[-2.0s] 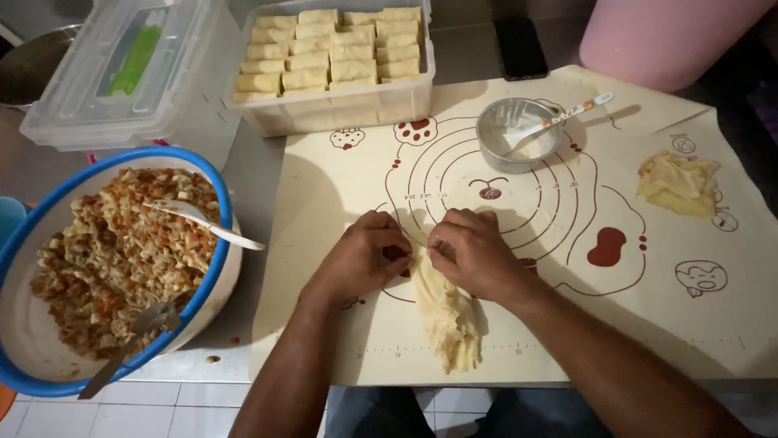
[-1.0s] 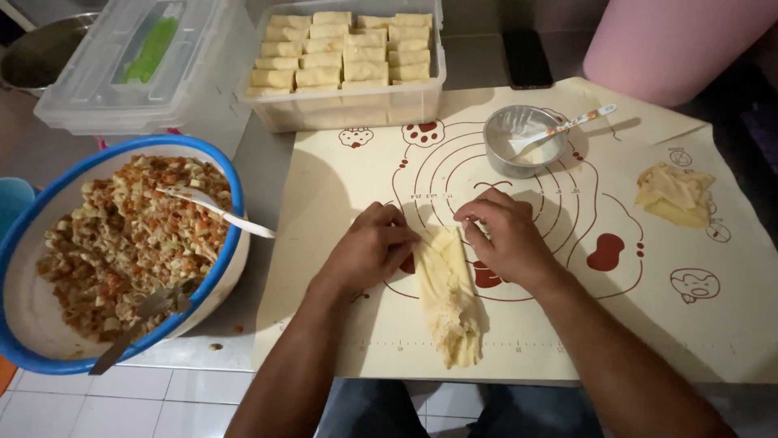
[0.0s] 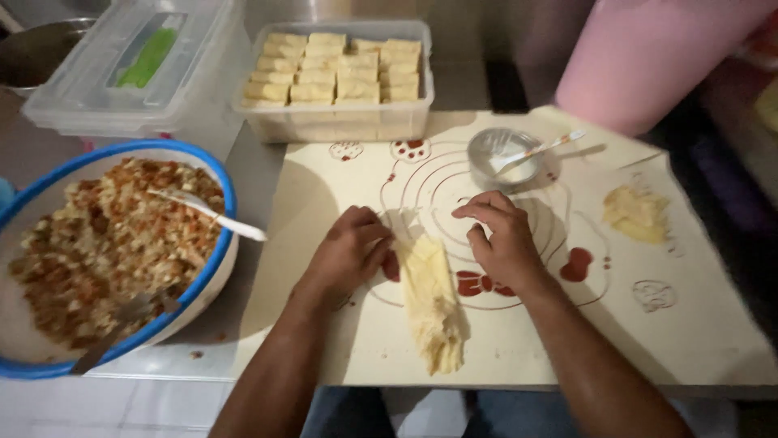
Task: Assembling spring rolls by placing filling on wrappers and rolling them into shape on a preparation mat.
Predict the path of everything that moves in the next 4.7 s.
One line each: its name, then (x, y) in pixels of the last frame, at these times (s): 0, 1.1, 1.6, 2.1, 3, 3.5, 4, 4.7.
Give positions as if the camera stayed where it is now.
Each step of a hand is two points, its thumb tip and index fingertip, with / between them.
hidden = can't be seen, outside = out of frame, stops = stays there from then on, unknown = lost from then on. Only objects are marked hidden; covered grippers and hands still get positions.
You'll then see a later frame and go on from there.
small white spoon with patterned handle: (541, 148) (541, 148) (541, 148) (541, 148) (541, 148) (532, 164) (525, 169) (542, 177)
left hand: (390, 245)/(389, 242) (380, 234)/(382, 231) (378, 233)/(380, 229) (378, 233)/(377, 231) (379, 229)/(381, 228) (385, 235)/(379, 238) (388, 237)/(381, 242) (365, 223)/(374, 215)
right hand: (479, 227)/(455, 218) (527, 183)/(527, 186) (516, 237)/(462, 220) (499, 236)/(441, 236) (591, 16)/(579, 1) (556, 175)/(538, 154) (549, 214)/(530, 191) (505, 246)/(438, 234)

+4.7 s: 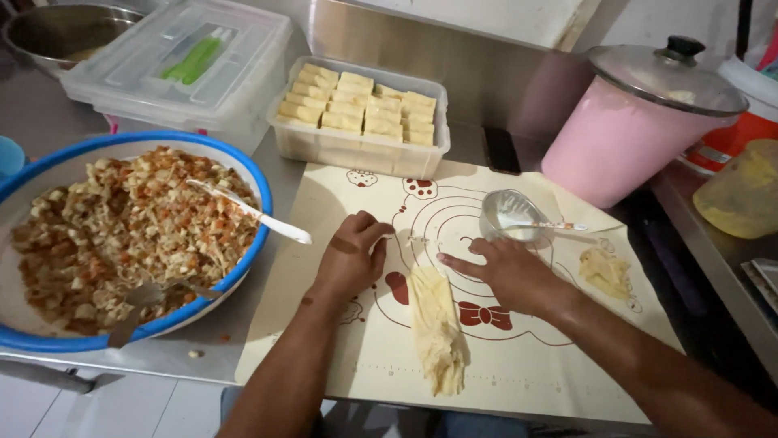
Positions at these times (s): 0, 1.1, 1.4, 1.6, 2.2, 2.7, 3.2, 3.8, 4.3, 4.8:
left hand: (382, 242)/(391, 236) (382, 235)/(381, 236) (374, 232)/(369, 242) (371, 228)/(376, 224) (372, 233)/(377, 216) (374, 238)/(378, 213) stops
right hand: (506, 279)/(446, 262) (518, 119)/(491, 85) (480, 194)/(445, 181) (470, 258)/(425, 265) (452, 259)/(413, 263) (499, 205)/(467, 188) (502, 228)/(497, 224) (525, 217)/(494, 216) (496, 271)/(447, 264) (494, 271)/(444, 264)

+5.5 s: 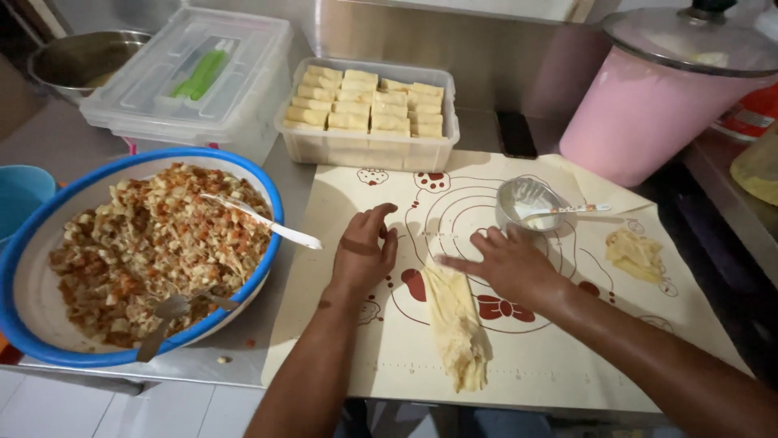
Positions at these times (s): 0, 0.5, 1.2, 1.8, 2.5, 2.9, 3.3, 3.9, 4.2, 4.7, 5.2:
filled pale yellow spring roll wrapper: (456, 326) (456, 326) (456, 326) (456, 326) (456, 327) (456, 329) (453, 330) (455, 321) (451, 311) (449, 305) (449, 302)
left hand: (389, 231)/(393, 207) (390, 232)/(393, 208) (388, 231)/(393, 205) (386, 235)/(390, 208) (442, 377)/(452, 353) (442, 375)/(432, 369) (458, 387)/(455, 383) (465, 371)/(464, 367) (451, 330)/(451, 328) (447, 319)/(445, 318) (458, 348)/(465, 318)
right hand: (494, 262)/(442, 259) (472, 257)/(422, 256) (471, 254)/(422, 255) (490, 247)/(460, 253) (548, 382)/(515, 366) (519, 372)/(515, 346) (494, 396)/(488, 383) (489, 363)/(490, 358) (483, 327)/(482, 320) (472, 359)/(471, 335) (470, 343)/(462, 321)

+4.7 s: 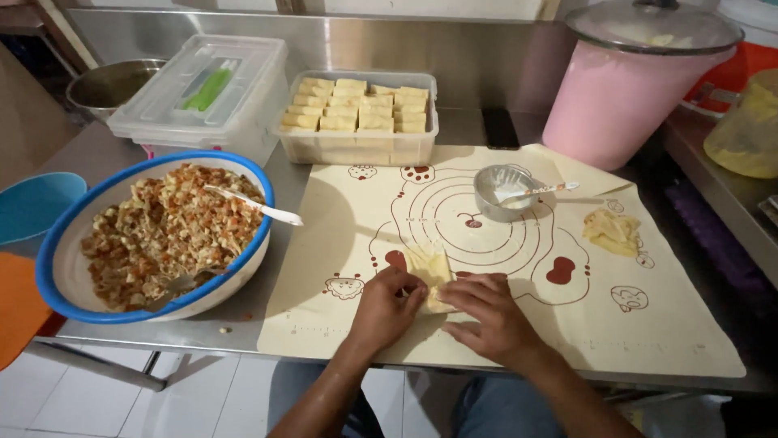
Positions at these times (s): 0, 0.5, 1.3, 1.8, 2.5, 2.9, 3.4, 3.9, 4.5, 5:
left hand: (424, 290)/(423, 290) (429, 311)/(435, 284) (427, 301)/(437, 292) (425, 306)/(434, 288) (420, 306)/(425, 283) (427, 302)/(432, 289) (428, 312)/(435, 295) (427, 308)/(434, 286) (425, 298)/(426, 279) (422, 294)/(426, 275)
right hand: (445, 324)/(442, 300) (448, 313)/(440, 294) (446, 303)/(439, 298) (443, 310)/(436, 285) (441, 308)/(438, 294) (447, 306)/(435, 287) (446, 310)/(441, 295) (443, 304)/(438, 286) (440, 297)/(429, 281) (443, 292)/(432, 273)

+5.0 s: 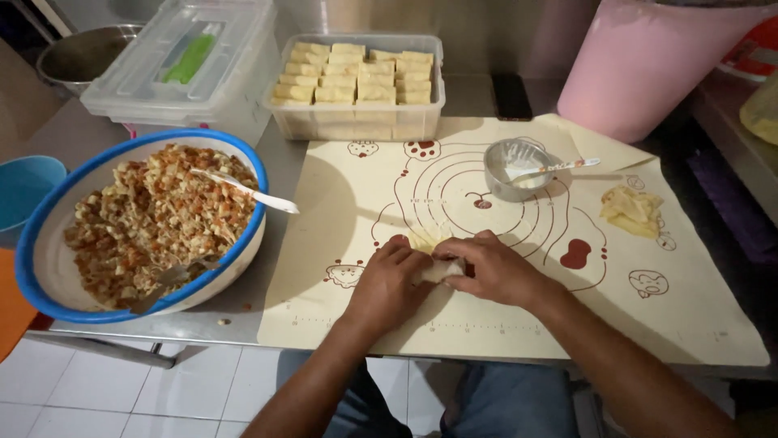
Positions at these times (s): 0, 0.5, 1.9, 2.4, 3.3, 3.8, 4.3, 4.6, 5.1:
filled pale yellow spring roll wrapper: (439, 266) (441, 261) (438, 260) (437, 248) (437, 250) (435, 242) (430, 231) (432, 239) (425, 243)
left hand: (429, 283)/(433, 263) (430, 279)/(437, 256) (424, 279)/(422, 255) (426, 257)/(416, 247) (419, 264)/(421, 245) (419, 256)/(428, 238) (415, 243)/(422, 221) (369, 274)/(368, 256) (325, 286)/(320, 269)
right hand: (450, 281)/(438, 261) (448, 273)/(438, 250) (453, 276)/(449, 256) (449, 267)/(437, 238) (442, 268)/(432, 241) (440, 256)/(434, 232) (443, 241)/(435, 228) (486, 277)/(480, 253) (439, 250)/(422, 236)

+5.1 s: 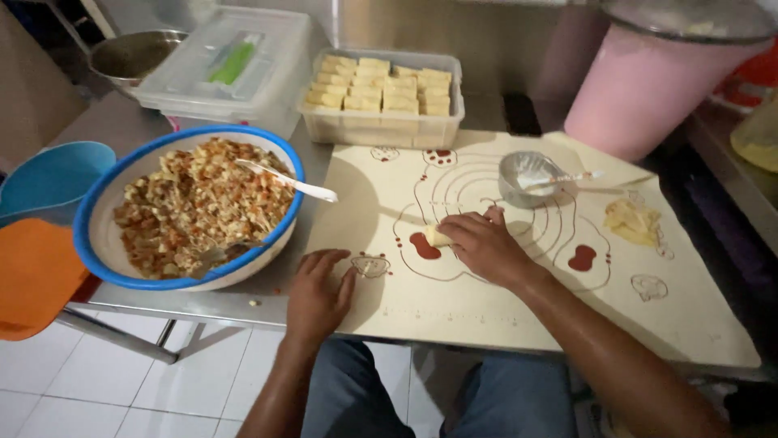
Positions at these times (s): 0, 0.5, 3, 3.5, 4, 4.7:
filled pale yellow spring roll wrapper: (445, 235) (445, 223) (447, 215) (447, 215) (443, 224) (441, 215)
right hand: (456, 245)/(440, 231) (454, 225)/(439, 214) (627, 288)/(653, 249) (473, 238)/(465, 196) (446, 237)/(434, 220) (448, 231)/(434, 207)

